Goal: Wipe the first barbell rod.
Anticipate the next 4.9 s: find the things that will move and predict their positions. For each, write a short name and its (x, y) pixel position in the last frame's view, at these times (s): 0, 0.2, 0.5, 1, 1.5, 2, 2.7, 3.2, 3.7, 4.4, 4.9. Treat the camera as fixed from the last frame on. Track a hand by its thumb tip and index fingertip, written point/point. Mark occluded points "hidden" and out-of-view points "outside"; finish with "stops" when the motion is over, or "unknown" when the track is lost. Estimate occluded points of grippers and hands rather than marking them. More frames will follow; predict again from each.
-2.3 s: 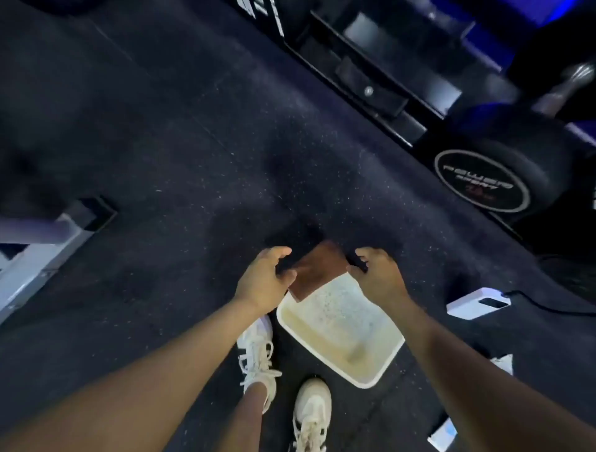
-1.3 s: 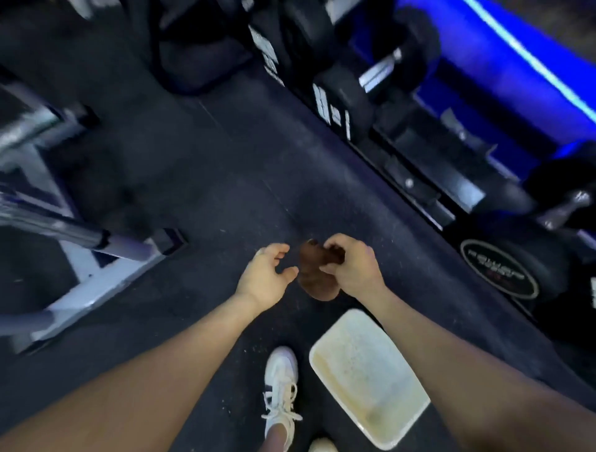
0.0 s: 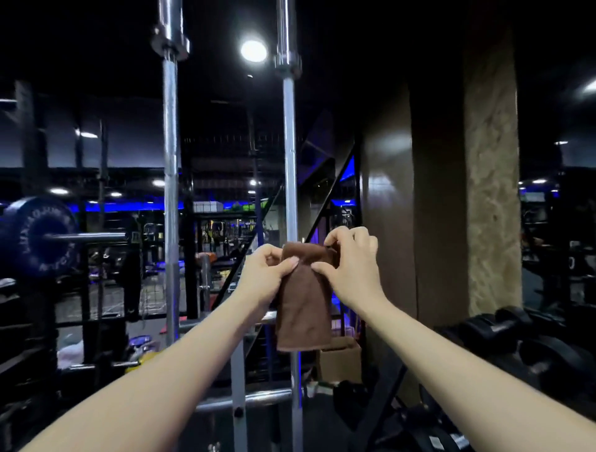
brown towel: (304, 296) (254, 258) (208, 194) (197, 121) (188, 68) (175, 48) (192, 56) (201, 61) (202, 69) (207, 77) (185, 62)
left hand: (295, 263)/(288, 263) (245, 226)/(240, 221) (201, 157)/(210, 157) (167, 81)/(174, 89) (138, 50)/(139, 43) (165, 54)/(166, 43) (170, 46)/(164, 50) (170, 42)/(165, 38) (172, 42)/(166, 36) (169, 41)/(163, 39) (169, 45)/(159, 44)
right hand: (313, 264)/(324, 246) (248, 247)/(256, 220) (197, 177)/(207, 148) (184, 100)/(177, 76) (168, 42)/(168, 22) (147, 27)/(148, 7) (161, 28)/(153, 19) (173, 25)/(167, 22) (176, 39)/(166, 33) (180, 46)/(169, 35) (152, 32)/(147, 21)

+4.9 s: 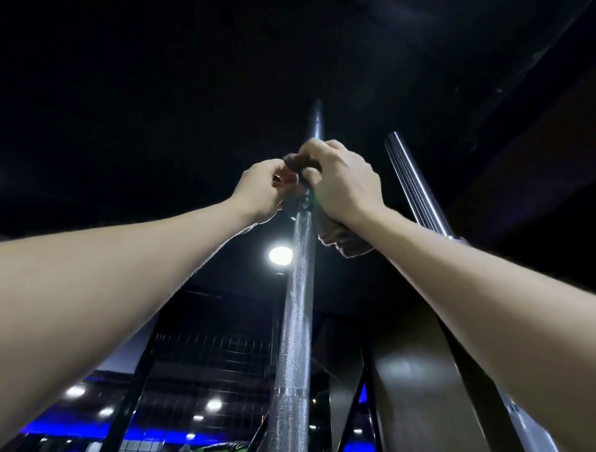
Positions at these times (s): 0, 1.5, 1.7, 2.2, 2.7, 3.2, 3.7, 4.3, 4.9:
brown towel: (331, 214) (342, 240) (337, 231) (345, 228) (342, 223) (348, 235) (352, 236) (353, 239) (338, 248)
left hand: (307, 192)/(296, 187) (296, 187)/(289, 175) (298, 180)/(295, 172) (306, 185)/(303, 176) (309, 186)/(300, 176) (307, 186)/(303, 178) (299, 187)/(294, 181) (304, 248)/(306, 258) (311, 276)/(320, 257)
right hand: (304, 165)/(299, 155) (332, 189)/(328, 173) (331, 182)/(331, 171) (328, 177)/(319, 170) (329, 167)/(323, 152) (332, 179)/(325, 169) (330, 187)/(320, 180) (315, 187)/(315, 180) (298, 202)/(288, 202)

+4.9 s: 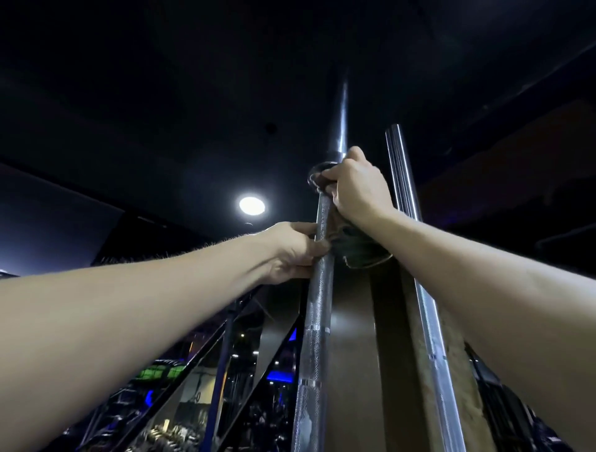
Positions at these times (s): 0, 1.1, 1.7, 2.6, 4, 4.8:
brown towel: (352, 228) (347, 237) (344, 233) (356, 238) (337, 252) (329, 249)
left hand: (334, 248)/(341, 234) (328, 253)/(332, 238) (333, 252)/(336, 240) (325, 273)/(332, 272) (324, 286)/(326, 272) (322, 290)/(325, 285)
right hand: (329, 182)/(318, 179) (331, 185)/(321, 177) (330, 181)/(321, 176) (322, 194)/(309, 186) (307, 217)/(296, 216) (304, 240)/(288, 237)

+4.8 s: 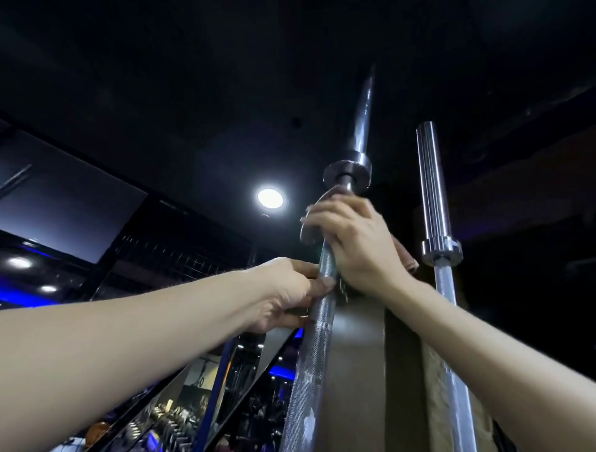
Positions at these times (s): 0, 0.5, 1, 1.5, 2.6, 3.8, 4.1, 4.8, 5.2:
brown towel: (349, 240) (343, 228) (339, 230) (344, 232) (334, 254) (345, 219) (337, 235) (327, 257) (328, 236)
left hand: (337, 283)/(340, 278) (338, 280)/(342, 274) (330, 286)/(342, 275) (333, 286)/(346, 277) (334, 287)/(353, 278) (336, 289)/(349, 280) (327, 304)/(342, 297) (329, 340)/(340, 308) (325, 335)/(326, 295)
right hand: (323, 228)/(306, 224) (327, 212)/(310, 204) (326, 213)/(311, 196) (333, 214)/(317, 194) (323, 237)/(303, 222) (332, 199)/(320, 183) (327, 214)/(320, 187) (313, 235)/(317, 198) (318, 212)/(327, 178)

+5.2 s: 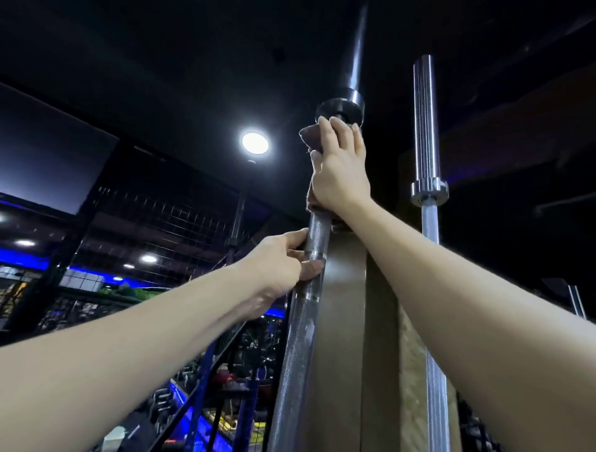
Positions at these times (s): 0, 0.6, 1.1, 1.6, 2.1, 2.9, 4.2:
brown towel: (326, 175) (319, 179) (323, 161) (324, 157) (324, 160) (315, 191) (310, 249)
left hand: (327, 263)/(326, 229) (320, 263)/(327, 233) (322, 262)/(327, 229) (320, 260)/(324, 226) (316, 264)/(313, 226) (306, 268)/(307, 231) (297, 270)/(303, 234)
right hand: (318, 150)/(326, 114) (314, 160)/(310, 134) (319, 142)/(319, 109) (327, 124)/(332, 98) (322, 140)/(336, 109) (310, 163)/(321, 130) (300, 220)/(286, 195)

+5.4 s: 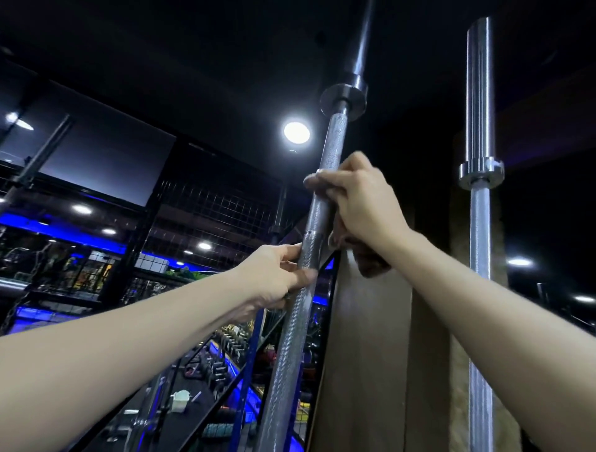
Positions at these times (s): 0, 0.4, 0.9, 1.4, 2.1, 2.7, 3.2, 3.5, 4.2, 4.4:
brown towel: (349, 228) (349, 248) (350, 269) (351, 267) (345, 251) (339, 277) (388, 289) (406, 259) (381, 183) (365, 166)
left hand: (318, 272)/(325, 254) (321, 274)/(319, 248) (318, 286)/(321, 257) (306, 306)/(308, 263) (305, 307)/(305, 261) (305, 306)/(303, 260) (314, 275)/(310, 248) (363, 226)/(374, 234) (372, 124)/(386, 145) (329, 165)/(338, 159)
right hand: (322, 180)/(305, 174) (319, 205)/(301, 193) (319, 221)/(299, 205) (318, 216)/(300, 203) (319, 196)/(306, 184) (315, 228)/(298, 212) (369, 242)/(355, 222) (410, 209)/(402, 189) (363, 188)/(386, 125) (366, 150)/(379, 106)

